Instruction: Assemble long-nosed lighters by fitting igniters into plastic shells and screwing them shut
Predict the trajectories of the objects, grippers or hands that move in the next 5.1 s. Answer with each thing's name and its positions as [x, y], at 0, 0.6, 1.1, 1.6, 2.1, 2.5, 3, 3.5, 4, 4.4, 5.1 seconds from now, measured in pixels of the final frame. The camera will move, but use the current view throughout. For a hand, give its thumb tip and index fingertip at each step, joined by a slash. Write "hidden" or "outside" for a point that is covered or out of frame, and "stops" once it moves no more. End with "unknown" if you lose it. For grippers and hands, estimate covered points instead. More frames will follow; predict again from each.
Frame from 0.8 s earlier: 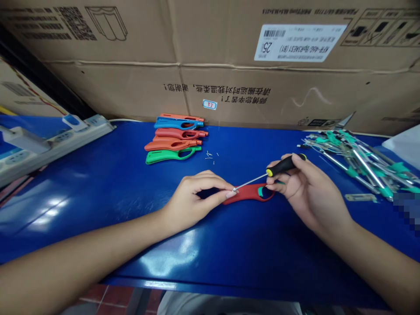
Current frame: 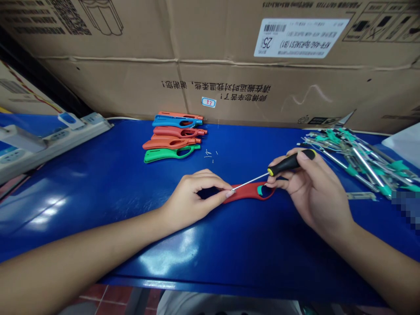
red long-nosed lighter: [252, 191] [252, 191] [252, 191] [255, 200] [258, 206] [256, 206] [254, 207] [265, 202] [270, 200] [270, 200] [267, 202]
black and yellow screwdriver: [278, 168] [317, 206] [311, 213] [309, 191] [301, 200] [297, 200] [287, 193] [274, 176] [286, 177] [289, 177] [285, 194]
left hand: [233, 193]/[235, 194] [240, 218]/[245, 218] [242, 220]/[248, 215] [235, 216]/[249, 192] [245, 229]/[253, 200] [246, 228]/[254, 201] [243, 223]/[254, 202] [248, 219]/[256, 203] [253, 221]/[259, 199] [254, 222]/[259, 197] [250, 220]/[260, 201]
right hand: [297, 152]/[292, 155] [321, 213]/[341, 186] [294, 223]/[357, 196] [299, 200]/[348, 166] [284, 212]/[327, 172] [282, 215]/[331, 177] [268, 204]/[293, 160] [250, 190]/[258, 147] [290, 173]/[278, 138] [305, 170]/[289, 134] [301, 191]/[283, 158]

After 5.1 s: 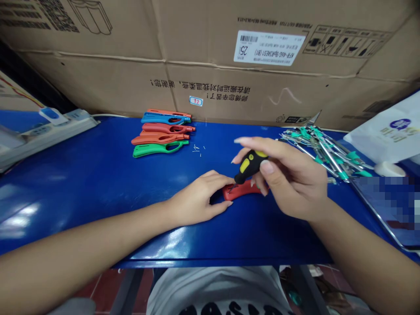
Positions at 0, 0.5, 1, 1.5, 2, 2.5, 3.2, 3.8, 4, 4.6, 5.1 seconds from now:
black and yellow screwdriver: [246, 168] [256, 163] [250, 165] [251, 162] [254, 169] [251, 167] [248, 163] [255, 167] [248, 168] [247, 164] [249, 164]
right hand: [259, 167]/[242, 141] [248, 167]/[244, 142] [261, 163]/[242, 139] [251, 164]/[243, 132] [252, 169]/[244, 143] [268, 159]/[244, 145] [260, 163]/[240, 137] [250, 170]/[245, 146] [253, 171]/[241, 145] [255, 168]/[237, 142] [245, 173]/[239, 147]

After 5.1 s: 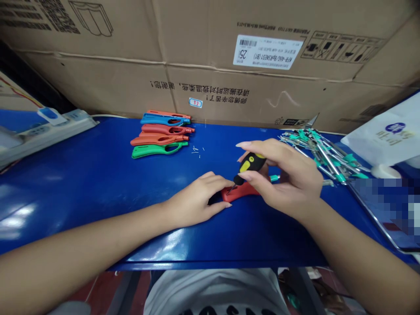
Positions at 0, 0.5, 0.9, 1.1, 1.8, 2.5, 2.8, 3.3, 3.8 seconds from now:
red long-nosed lighter: [245, 190] [245, 193] [232, 196] [240, 193] [247, 191] [248, 189] [242, 149] [235, 132] [236, 128]
black and yellow screwdriver: [247, 166] [244, 168] [244, 179] [241, 175] [275, 147] [275, 148] [303, 134] [353, 140] [349, 150]
left hand: [231, 205]/[237, 191] [231, 203]/[236, 194] [232, 203]/[236, 195] [233, 206]/[236, 195] [223, 204]/[232, 188] [228, 191]/[239, 183] [225, 150]/[236, 140] [223, 135]/[230, 127] [225, 131]/[231, 127]
right hand: [243, 175]/[238, 149] [240, 174]/[235, 154] [234, 185]/[232, 165] [242, 186]/[230, 160] [279, 140]/[296, 119] [269, 154]/[274, 144] [299, 142]/[297, 137] [346, 144]/[346, 141] [343, 139]/[351, 136]

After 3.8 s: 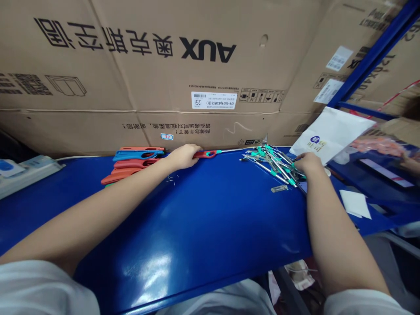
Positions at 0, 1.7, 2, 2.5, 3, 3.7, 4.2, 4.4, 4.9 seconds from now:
orange lighter shell half: [120, 177] hidden [129, 167] [217, 202] [213, 206] [210, 206] [214, 207] [214, 220] [212, 223]
orange lighter shell half: hidden hidden [129, 170] [217, 205] [213, 208] [208, 208] [204, 198] stops
right hand: [289, 152]/[293, 148] [236, 173]/[237, 176] [232, 180]/[236, 183] [231, 183]/[235, 187] [227, 193]/[227, 191] [221, 216]/[222, 202] [226, 208]/[228, 208] [226, 222]/[228, 217] [223, 209]/[217, 204]

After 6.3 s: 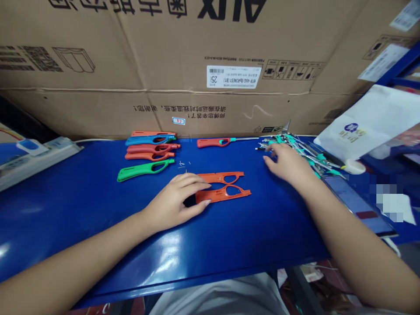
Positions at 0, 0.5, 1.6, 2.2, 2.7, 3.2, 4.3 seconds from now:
orange lighter shell half: [223, 194] [223, 195] [214, 194] [214, 195] [214, 194] [218, 194] [215, 192]
igniter with metal tube and wires: hidden [280, 152] [239, 173] [232, 183] [238, 194] [240, 188] [239, 189]
left hand: [208, 201]/[212, 188] [211, 220]/[220, 187] [205, 196]/[202, 184] [201, 192]/[202, 184] [203, 194]/[207, 189] [206, 197]/[211, 193] [206, 196]/[209, 194]
right hand: [264, 157]/[265, 153] [283, 157]/[283, 155] [239, 175]/[240, 176] [232, 184]/[231, 186] [237, 198]/[235, 200] [238, 192]/[239, 194] [238, 195]/[236, 191]

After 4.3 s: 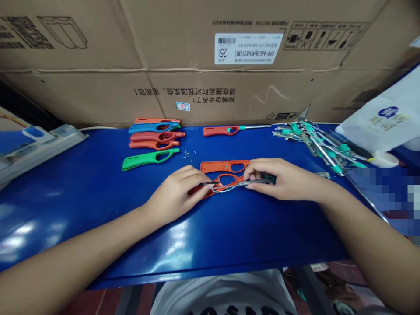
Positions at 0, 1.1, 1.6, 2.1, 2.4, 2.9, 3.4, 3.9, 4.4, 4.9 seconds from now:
orange lighter shell half: [222, 185] [220, 183] [220, 187] [220, 189] [220, 192] [221, 193] [220, 191] [222, 195] stops
igniter with metal tube and wires: [249, 182] [244, 177] [244, 178] [246, 184] [247, 191] [244, 195] [245, 189] [242, 194] stops
right hand: [247, 188]/[245, 184] [247, 178]/[240, 180] [249, 179]/[242, 179] [251, 188]/[245, 189] [252, 195]/[245, 196] [249, 199]/[245, 203] [247, 192]/[240, 191] [239, 191]/[245, 195] [239, 196]/[233, 196] [241, 198]/[232, 202]

